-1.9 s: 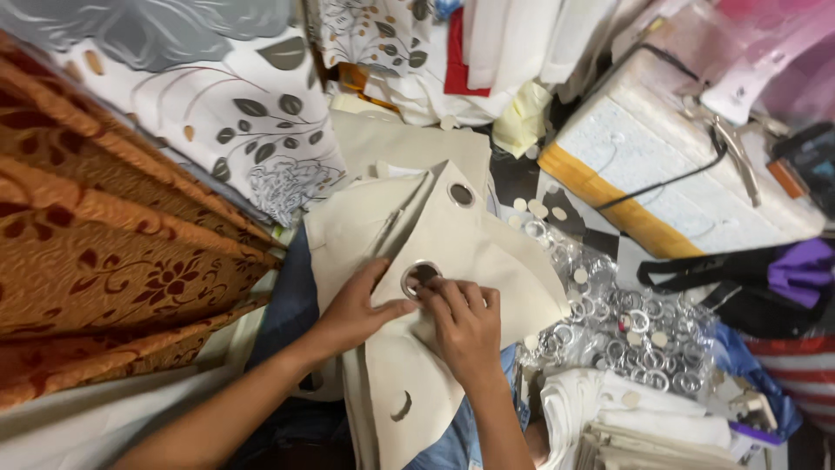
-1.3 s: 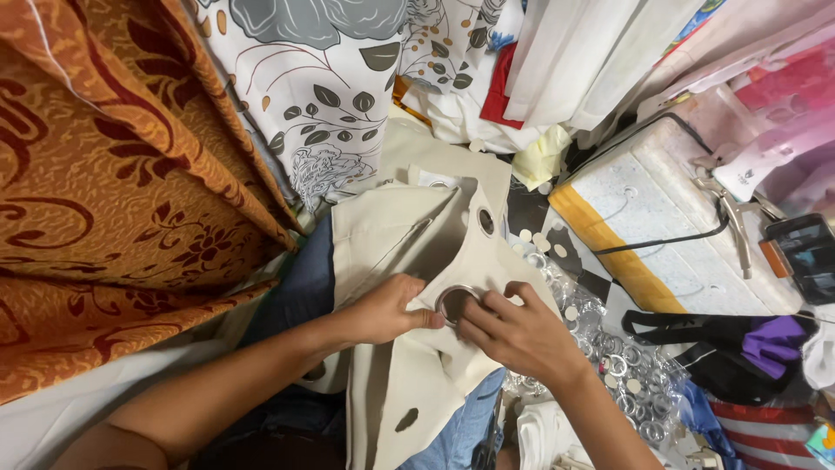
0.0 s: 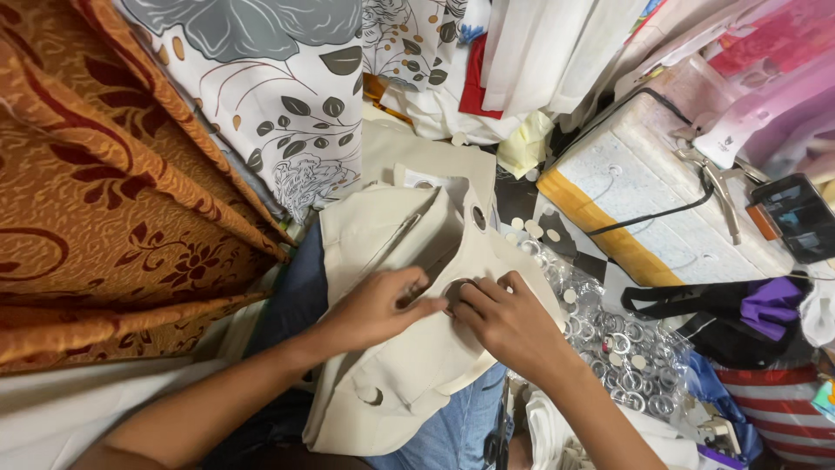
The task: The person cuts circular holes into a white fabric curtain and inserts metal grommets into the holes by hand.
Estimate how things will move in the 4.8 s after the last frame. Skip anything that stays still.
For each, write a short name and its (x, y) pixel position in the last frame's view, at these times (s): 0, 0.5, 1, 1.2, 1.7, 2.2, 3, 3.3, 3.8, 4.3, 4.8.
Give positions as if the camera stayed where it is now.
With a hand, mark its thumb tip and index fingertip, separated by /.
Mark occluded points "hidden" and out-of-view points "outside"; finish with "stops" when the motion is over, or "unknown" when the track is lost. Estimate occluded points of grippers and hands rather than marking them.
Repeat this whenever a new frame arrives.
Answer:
cream fabric curtain: (417, 294) (422, 293) (423, 290) (427, 287) (432, 319) (454, 307) (456, 281) (450, 283) (455, 283) (460, 286) (469, 279)
silver metal grommet: (462, 295) (444, 303) (452, 297) (458, 294) (456, 305) (453, 314) (491, 356) (495, 357) (494, 370) (485, 364) (487, 368)
black-handled scissors: (498, 431) (498, 431) (498, 431) (498, 431) (498, 431) (498, 431) (501, 447) outside (533, 426) (537, 429) (537, 420)
left hand: (445, 303)/(417, 302) (440, 281)/(421, 296) (449, 269)/(429, 283) (451, 267)/(440, 266) (492, 317)/(509, 338) (509, 318)/(486, 329) (524, 335)/(522, 345) (521, 325)/(527, 339) (515, 328)/(527, 352) (515, 322)/(522, 357) (517, 358)/(532, 359)
right hand: (466, 306)/(468, 312) (444, 311)/(453, 321) (454, 312)/(465, 316) (510, 315)/(512, 295) (476, 422)/(506, 369) (541, 345)/(538, 334) (483, 461)/(484, 456) outside/(528, 460) (519, 462)/(550, 429) (527, 455)/(550, 436) (534, 445)/(552, 429)

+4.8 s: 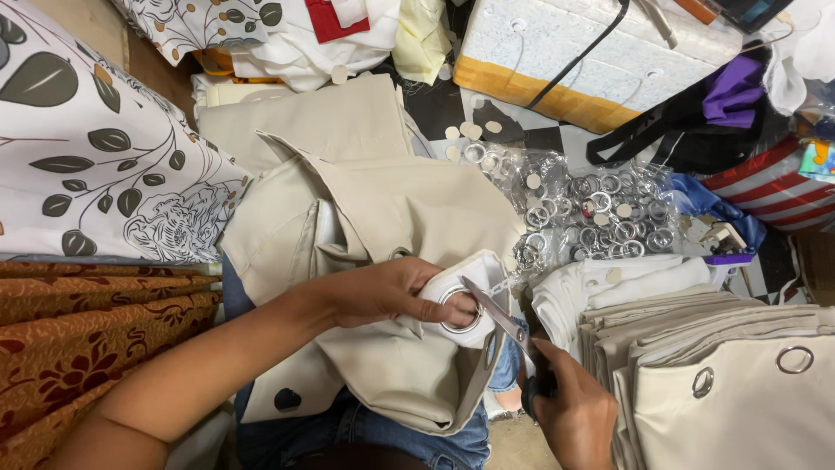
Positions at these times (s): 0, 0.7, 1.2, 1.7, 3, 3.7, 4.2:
cream fabric curtain: (372, 255) (377, 254) (373, 247) (373, 239) hidden hidden (350, 265)
silver metal grommet: (459, 311) (459, 307) (452, 314) (452, 314) (340, 227) stops
left hand: (449, 320)/(481, 299) (438, 325)/(470, 308) (425, 322)/(468, 320) (428, 321)/(454, 318) unknown
right hand: (529, 365)/(539, 345) (521, 363)/(537, 338) (543, 364)/(551, 332) (563, 366)/(555, 331) (495, 180)/(499, 174) (483, 176)/(484, 173) (505, 226)/(508, 218)

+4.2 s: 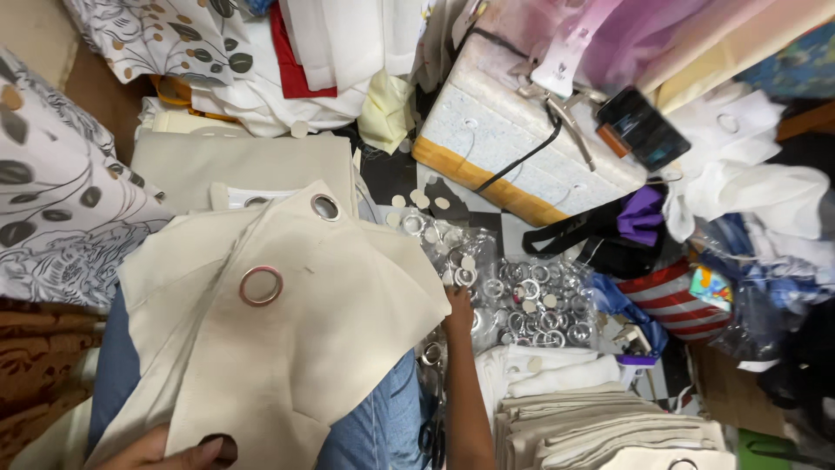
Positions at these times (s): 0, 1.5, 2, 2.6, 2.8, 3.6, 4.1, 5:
cream fabric curtain: (274, 320) (204, 361) (202, 362) (225, 347) (223, 343) (238, 339) (247, 342) (236, 342)
silver metal grommet: (465, 277) (274, 427) outside (256, 432) (253, 427) (251, 414) (250, 432) (230, 448)
left hand: (179, 437)/(204, 443) (194, 431)/(230, 434) (207, 455)/(240, 456) (263, 446)/(225, 451) (254, 436)/(242, 408) (246, 396)/(220, 407) (257, 421)/(192, 431) (232, 455)/(164, 438)
right hand: (444, 298)/(448, 291) (280, 469)/outside outside/(298, 424) (278, 428)/(282, 440) (269, 431)/(273, 449) (268, 421)/(273, 448) (258, 432)/(285, 462) (243, 444)/(273, 466)

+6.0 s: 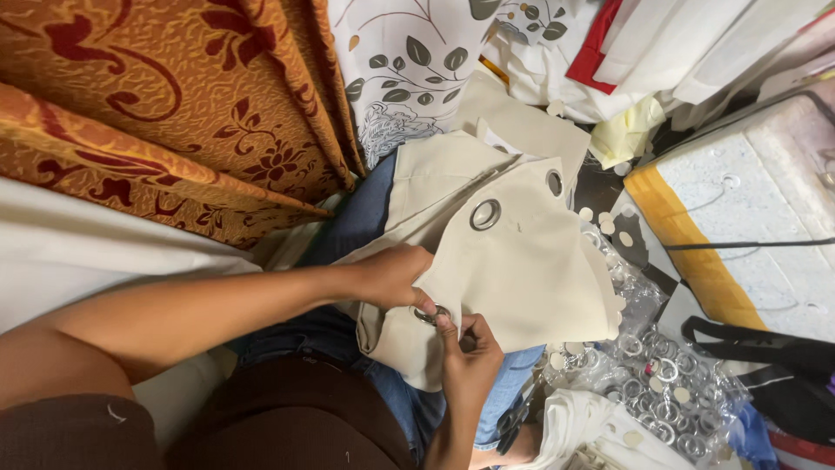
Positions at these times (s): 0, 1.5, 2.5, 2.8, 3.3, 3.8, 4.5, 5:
cream fabric curtain: (476, 255) (483, 257) (481, 252) (482, 250) (482, 248) (476, 246) (460, 246) (450, 243)
silver metal grommet: (431, 313) (428, 326) (432, 310) (433, 314) (436, 309) (443, 306) (438, 335) (437, 340)
left hand: (434, 314)/(411, 284) (422, 323)/(398, 306) (427, 299)/(405, 293) (431, 304)/(414, 297) (437, 302)/(421, 298) (453, 299)/(412, 284) (439, 279)/(440, 304) (434, 288)/(437, 317)
right hand: (442, 315)/(450, 339) (439, 318)/(453, 340) (449, 307)/(452, 322) (451, 310)/(453, 326) (447, 307)/(451, 322) (467, 305)/(466, 327) (451, 331)/(454, 339) (454, 339)/(459, 339)

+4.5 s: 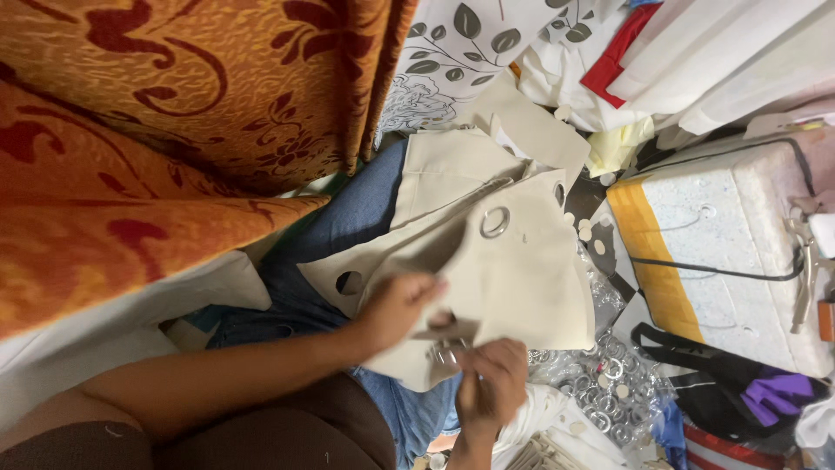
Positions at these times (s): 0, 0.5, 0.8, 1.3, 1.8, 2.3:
cream fabric curtain: (470, 255) (469, 258) (474, 256) (489, 266) (484, 266) (483, 261)
silver metal grommet: (449, 352) (441, 352) (433, 349) (431, 351) (441, 336) (435, 333)
left hand: (445, 287)/(442, 311) (448, 303)/(448, 332) (447, 338)/(405, 337) (438, 332)/(424, 345) (431, 358)/(426, 344) (431, 343)/(415, 330)
right hand: (464, 349)/(465, 358) (459, 353)/(462, 352) (450, 349)/(453, 366) (443, 355)/(444, 365) (464, 336)/(460, 366) (454, 335)/(449, 353)

